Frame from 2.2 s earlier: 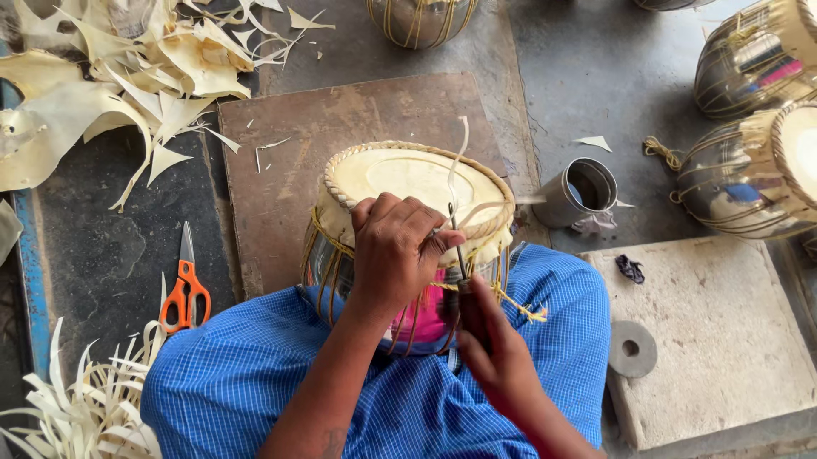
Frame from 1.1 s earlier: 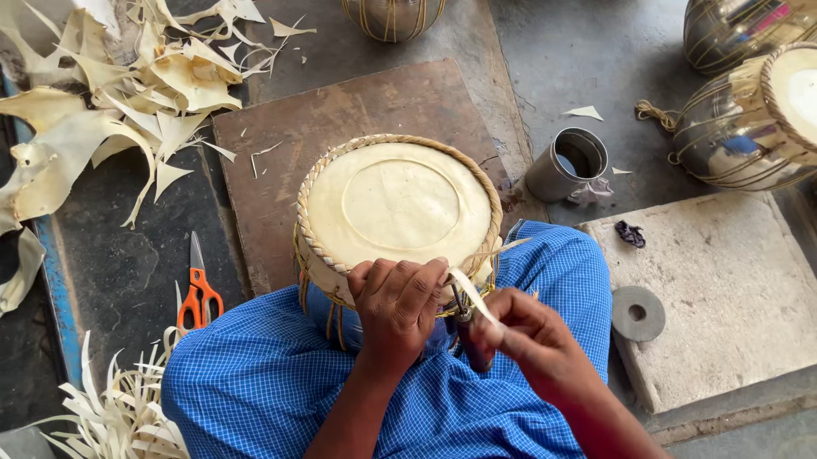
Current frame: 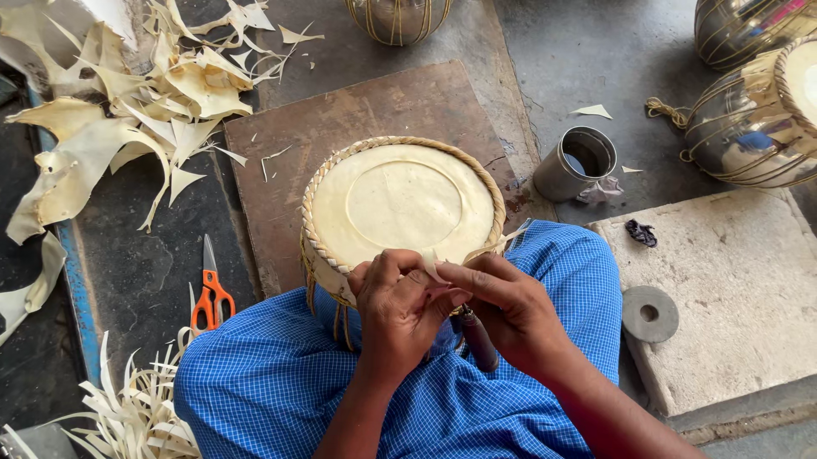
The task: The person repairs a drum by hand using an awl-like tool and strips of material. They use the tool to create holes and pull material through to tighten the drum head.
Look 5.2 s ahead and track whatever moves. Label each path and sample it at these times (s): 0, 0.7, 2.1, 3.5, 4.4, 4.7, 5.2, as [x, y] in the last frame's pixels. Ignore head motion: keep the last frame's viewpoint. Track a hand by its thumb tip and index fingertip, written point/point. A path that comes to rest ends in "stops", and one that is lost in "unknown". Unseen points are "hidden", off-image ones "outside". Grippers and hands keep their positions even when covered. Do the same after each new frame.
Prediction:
drum with braided rim: [402, 236] [395, 238] [399, 233] [401, 221] [385, 221] stops
wooden-handled awl: [476, 338] [476, 338] [480, 333] [515, 437] [531, 434] [506, 292] [478, 276]
thin hide lacing strip: [431, 268] [404, 264] [443, 238] [472, 249] [414, 261] stops
thin hide lacing strip: [511, 237] hidden hidden hidden [374, 153] [392, 138] [400, 163]
left hand: [465, 292]/[447, 275] [441, 267]/[427, 265] [453, 261]/[444, 237] [430, 270]/[440, 253] [386, 173]/[369, 192] [391, 167]/[379, 179] [426, 225]/[380, 199]
right hand: [459, 305]/[440, 266] [482, 266]/[474, 245] [468, 352]/[462, 289] [497, 297]/[511, 294] [556, 449]/[525, 426] [521, 317]/[502, 277] [477, 308]/[474, 254]

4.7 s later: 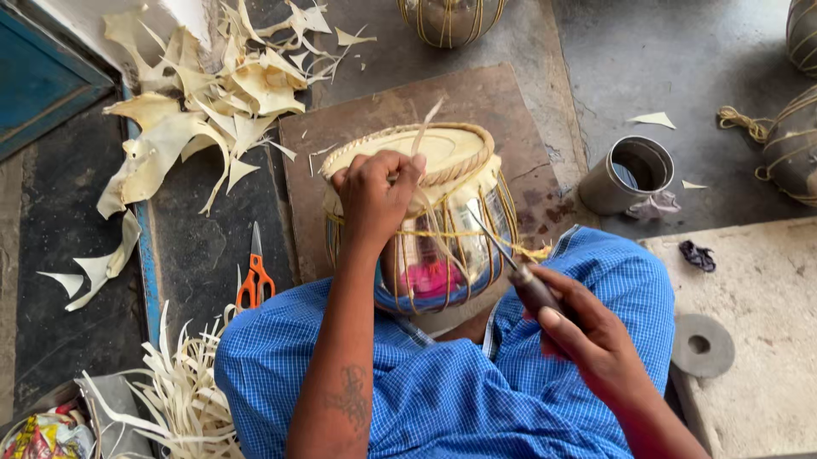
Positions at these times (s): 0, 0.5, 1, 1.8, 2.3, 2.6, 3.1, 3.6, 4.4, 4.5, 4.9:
drum with braided rim: [419, 214] [413, 212] [402, 211] [397, 220] [393, 218] [391, 217] [388, 222] [386, 221] [412, 219] [420, 221] [425, 217]
wooden-handled awl: [530, 287] [500, 268] [503, 269] [499, 277] [500, 263] [497, 264] [495, 276] [483, 272] [485, 335] stops
thin hide lacing strip: [423, 130] [430, 158] [432, 162] [426, 186] [432, 188] [428, 188] [429, 192] [428, 191] [456, 276] stops
left hand: [423, 160]/[413, 171] [452, 216]/[410, 190] [459, 227]/[407, 194] [459, 224]/[404, 206] [456, 219]/[401, 206] [454, 217]/[400, 204] [449, 211]/[400, 205] [440, 206]/[406, 202] [452, 266]/[451, 250] [450, 267]/[453, 251] [453, 268]/[459, 251]
right hand: [545, 315]/[530, 274] [500, 302]/[499, 247] [510, 304]/[501, 247] [495, 305]/[497, 255] [508, 285]/[504, 243] [502, 285]/[501, 244] [502, 293]/[502, 248] [477, 292]/[482, 237] [532, 290]/[511, 284] [502, 294]/[488, 294] [467, 295]/[467, 293]

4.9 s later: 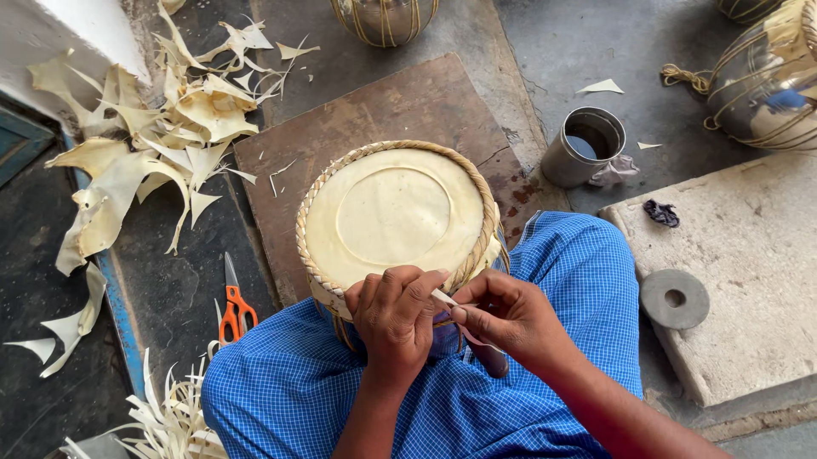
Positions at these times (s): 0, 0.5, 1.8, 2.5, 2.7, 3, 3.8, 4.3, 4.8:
drum with braided rim: [401, 242] [395, 240] [385, 244] [383, 243] [386, 246] [384, 249] [394, 249] [396, 240] [395, 240]
wooden-handled awl: [486, 352] [486, 352] [486, 352] [486, 352] [480, 343] [458, 315] [554, 315] [501, 301] [508, 302]
thin hide lacing strip: [479, 340] [479, 340] [479, 340] [479, 340] [479, 340] [479, 340] [462, 296] [453, 285] [462, 310]
thin hide lacing strip: [446, 300] [432, 305] [438, 295] [453, 281] [432, 288] [395, 256] [410, 267] [437, 290] [437, 288]
left hand: [438, 290]/[442, 272] [452, 319]/[430, 291] [430, 293]/[420, 289] [446, 301]/[429, 281] [445, 301]/[427, 279] [415, 266]/[396, 238] [424, 272]/[413, 231] [447, 296]/[432, 257] [458, 301]/[430, 273]
right hand: [457, 313]/[456, 309] [460, 304]/[457, 296] [461, 291]/[462, 279] [477, 284]/[484, 277] [470, 342]/[477, 308] [453, 346]/[452, 288] [516, 321]/[528, 314] [472, 307]/[489, 299] [478, 316]/[494, 305]

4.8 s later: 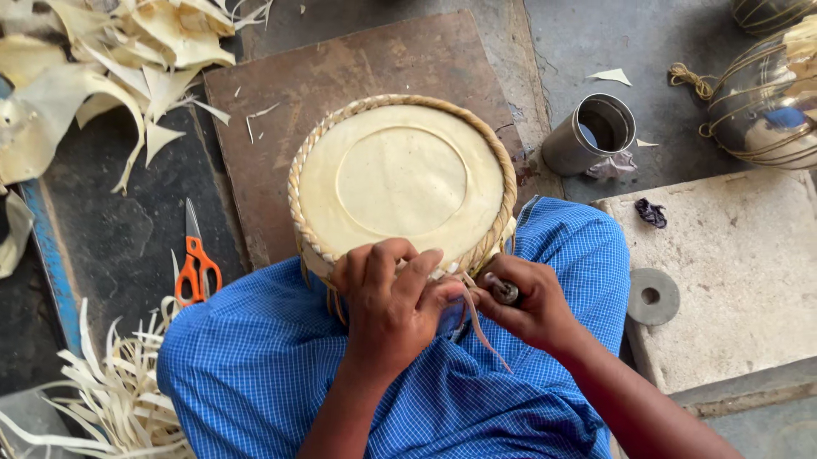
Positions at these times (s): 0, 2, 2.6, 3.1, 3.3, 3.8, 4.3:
drum with braided rim: [402, 210] [373, 187] [397, 208] [397, 203] stops
wooden-handled awl: [503, 292] [698, 131] [649, 113] [431, 184] [410, 186] [370, 205] [371, 215]
left hand: [462, 288]/[436, 254] [393, 280]/[380, 265] [390, 269]/[388, 251] [387, 276]/[384, 254] [387, 276]/[385, 256] [373, 264]/[372, 239] [372, 264]/[368, 232]
right hand: [471, 302]/[490, 293] [685, 145]/[739, 114] [597, 101]/[602, 85] [402, 213]/[392, 201] [391, 209]/[383, 201] [380, 167]/[373, 179] [374, 165]/[360, 186]

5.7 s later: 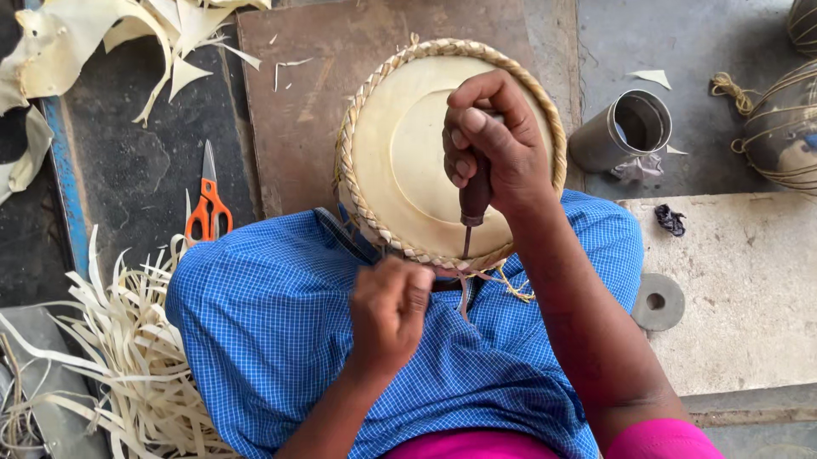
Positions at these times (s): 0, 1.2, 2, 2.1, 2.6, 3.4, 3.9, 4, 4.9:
wooden-handled awl: [475, 194] [476, 168] [476, 168] [476, 168] [470, 184] [469, 188] [465, 190] [467, 190] [487, 152]
thin hide lacing strip: hidden [438, 279] [443, 291] [441, 290] [440, 291] [440, 292] [443, 290] [444, 290] [454, 285]
left hand: [427, 277]/[427, 275] [431, 293]/[439, 292] [445, 292]/[449, 283] [442, 288]/[445, 280] [436, 288]/[435, 284] [439, 288]/[436, 282] [451, 288]/[447, 280] [454, 285]/[451, 280] [471, 270]/[486, 252]
right hand: [469, 116]/[460, 104] [466, 309]/[469, 303] [481, 276]/[481, 264] [497, 250]/[498, 237] [465, 120]/[469, 110] [464, 119]/[470, 107] [463, 121]/[469, 109] [462, 118]/[467, 109] [473, 135]/[527, 90]

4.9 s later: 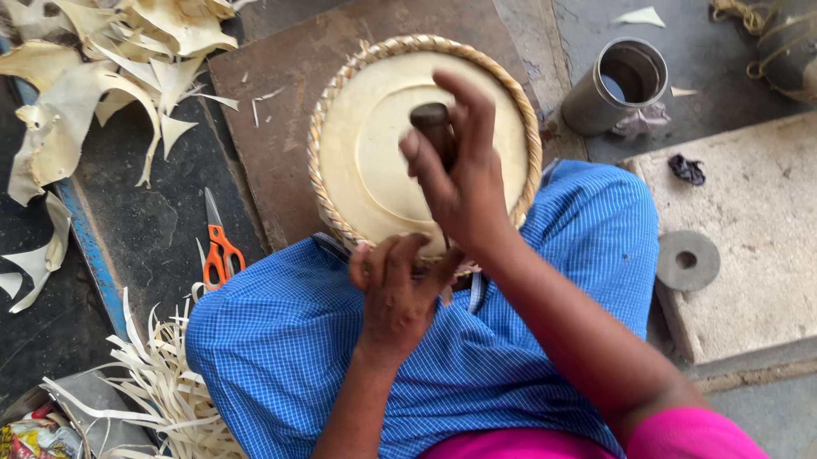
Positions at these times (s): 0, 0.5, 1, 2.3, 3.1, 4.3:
drum with braided rim: [424, 156] [413, 162] [417, 161] [420, 152] [420, 148] [405, 166]
wooden-handled awl: [437, 153] [557, 116] [495, 361] [495, 361] [495, 361] [660, 43]
thin hide lacing strip: [446, 293] [446, 293] [441, 274] [439, 253] [443, 204] [428, 220]
left hand: [451, 271]/[461, 251] [430, 261]/[446, 245] [432, 252]/[417, 231] [439, 257]/[420, 247] [437, 264]/[419, 250] [414, 231]/[409, 218]
right hand: [405, 146]/[445, 89] [519, 102]/[499, 109] [454, 251]/[441, 231] [449, 259]/[429, 223] [487, 318]/[488, 304] [629, 56]/[655, 31]

